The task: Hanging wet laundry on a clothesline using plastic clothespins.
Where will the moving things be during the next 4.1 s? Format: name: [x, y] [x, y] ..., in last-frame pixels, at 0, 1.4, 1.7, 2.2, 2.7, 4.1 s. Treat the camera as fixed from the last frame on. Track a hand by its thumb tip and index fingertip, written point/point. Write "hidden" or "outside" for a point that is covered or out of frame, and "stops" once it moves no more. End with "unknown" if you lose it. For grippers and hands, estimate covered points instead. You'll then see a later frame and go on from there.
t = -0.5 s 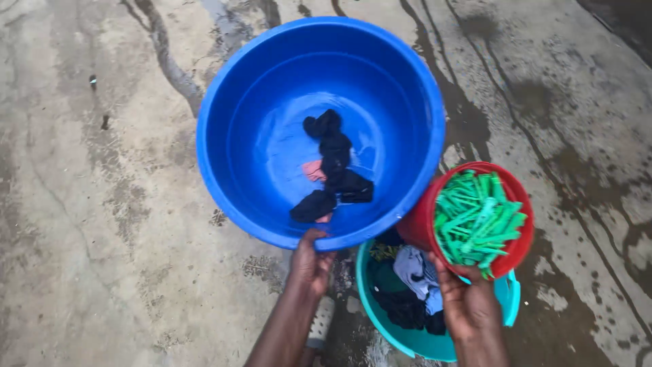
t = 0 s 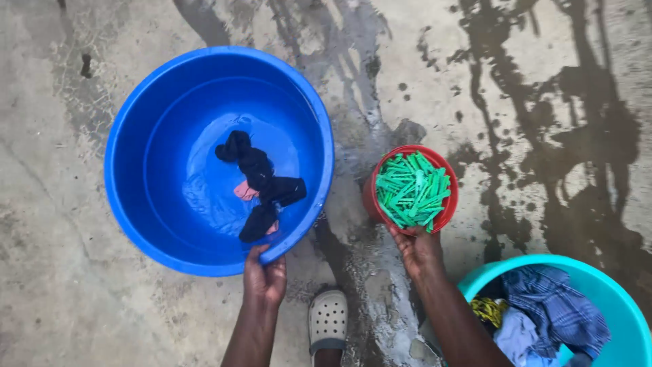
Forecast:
large blue plastic basin: [219, 161] [207, 155] stops
small red clothespin bucket: [413, 191] [392, 172] stops
handful of green clothespins: hidden [390, 189] [388, 193] [448, 268] [540, 350] [598, 338]
blue plaid garment: [555, 306] [555, 306] [555, 306] [555, 306] [555, 306] [572, 322]
left hand: [264, 246]/[266, 234] [366, 181]/[379, 194] [370, 178]/[371, 175] [435, 231]/[448, 241] [534, 311]/[540, 315] [495, 338]/[504, 325]
right hand: [408, 227]/[416, 209] [401, 181]/[410, 180] [387, 189]/[389, 183] [450, 261]/[443, 246] [548, 344]/[536, 332] [576, 341]/[594, 345]

